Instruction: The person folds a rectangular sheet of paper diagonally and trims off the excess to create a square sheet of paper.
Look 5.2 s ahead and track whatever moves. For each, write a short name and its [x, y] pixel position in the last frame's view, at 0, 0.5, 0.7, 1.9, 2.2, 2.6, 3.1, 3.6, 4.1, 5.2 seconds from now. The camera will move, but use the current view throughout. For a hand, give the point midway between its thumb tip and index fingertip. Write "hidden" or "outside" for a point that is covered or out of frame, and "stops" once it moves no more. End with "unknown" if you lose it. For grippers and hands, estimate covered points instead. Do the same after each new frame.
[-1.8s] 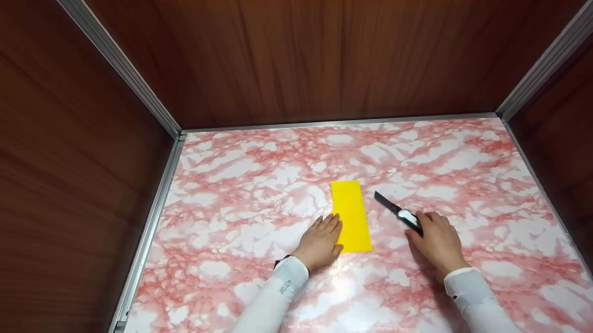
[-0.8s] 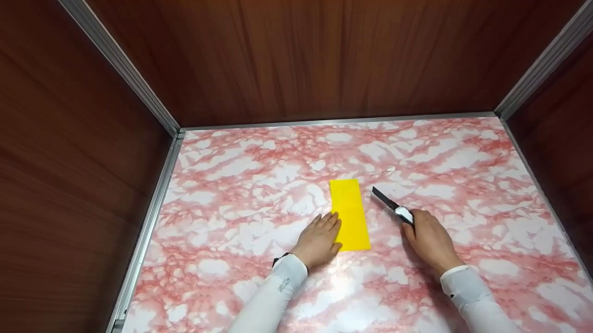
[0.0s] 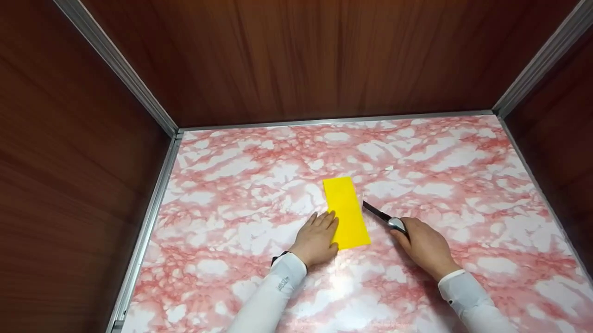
black and silver utility knife: [397, 224] [393, 227] [393, 228] [397, 232] [398, 232] [398, 233] [397, 233] [400, 233] [403, 242] [393, 230]
left hand: [342, 227] [345, 227] [350, 228] [350, 221] [349, 219] [345, 215] [337, 212] [345, 215] [346, 214] [350, 216]
right hand: [399, 226] [395, 229] [395, 231] [398, 234] [398, 234] [398, 235] [399, 235] [401, 234] [405, 241] [398, 228]

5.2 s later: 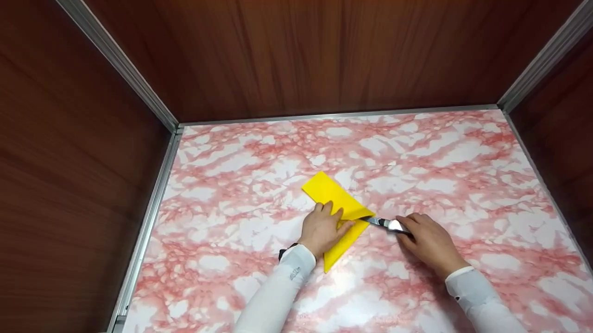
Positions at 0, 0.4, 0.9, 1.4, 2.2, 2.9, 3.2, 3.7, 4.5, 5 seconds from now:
black and silver utility knife: [396, 226] [394, 228] [395, 226] [394, 227] [397, 225] [397, 225] [392, 226] [386, 230] stops

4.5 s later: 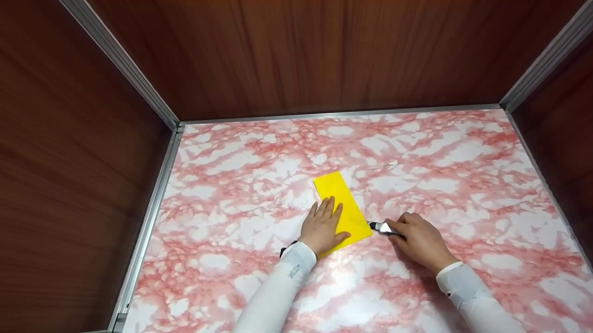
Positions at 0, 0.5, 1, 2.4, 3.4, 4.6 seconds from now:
black and silver utility knife: [385, 228] [385, 227] [390, 224] [379, 219] [387, 214] [380, 219]
right hand: [391, 226] [391, 225] [397, 222] [385, 216] [393, 212] [385, 217]

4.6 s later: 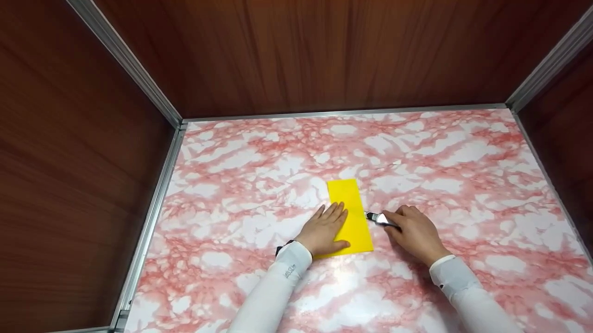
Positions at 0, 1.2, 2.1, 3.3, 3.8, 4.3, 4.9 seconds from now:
black and silver utility knife: [383, 219] [389, 216] [383, 213] [383, 208] [389, 205] [386, 206] [375, 199]
right hand: [388, 217] [396, 213] [389, 212] [389, 207] [396, 204] [392, 204] [381, 198]

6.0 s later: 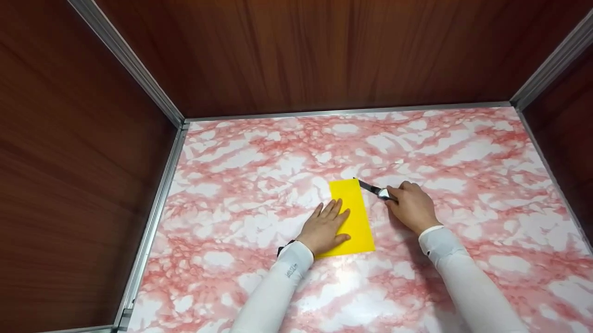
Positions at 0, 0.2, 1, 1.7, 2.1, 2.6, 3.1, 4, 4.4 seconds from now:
black and silver utility knife: [384, 193] [385, 193] [425, 188] [452, 191] [451, 191] [457, 195] stops
yellow paper strip: hidden [352, 213] [352, 213] [352, 213] [352, 213] [351, 214] [350, 214] [354, 215] [365, 213]
right hand: [390, 192] [392, 191] [431, 188] [456, 193] [453, 187] [365, 222] [352, 228] [353, 230] [364, 229]

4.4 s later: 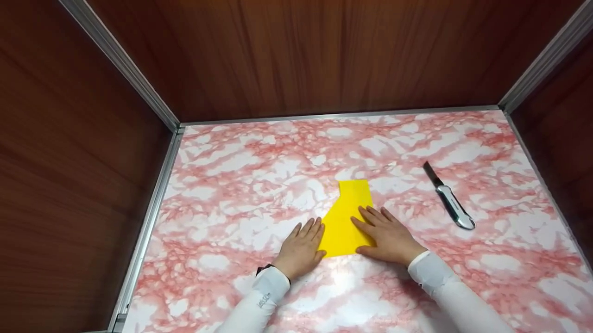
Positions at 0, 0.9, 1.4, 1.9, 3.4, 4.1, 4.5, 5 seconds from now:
yellow paper sheet with diagonal fold: [337, 233] [342, 229] [342, 229] [342, 229] [348, 225] [346, 225] [346, 215] [343, 210]
yellow paper strip: [359, 215] [395, 213] [398, 212] stops
right hand: [358, 230] [395, 227] [397, 225] [372, 214] [360, 207] [365, 211] [376, 207] [382, 208]

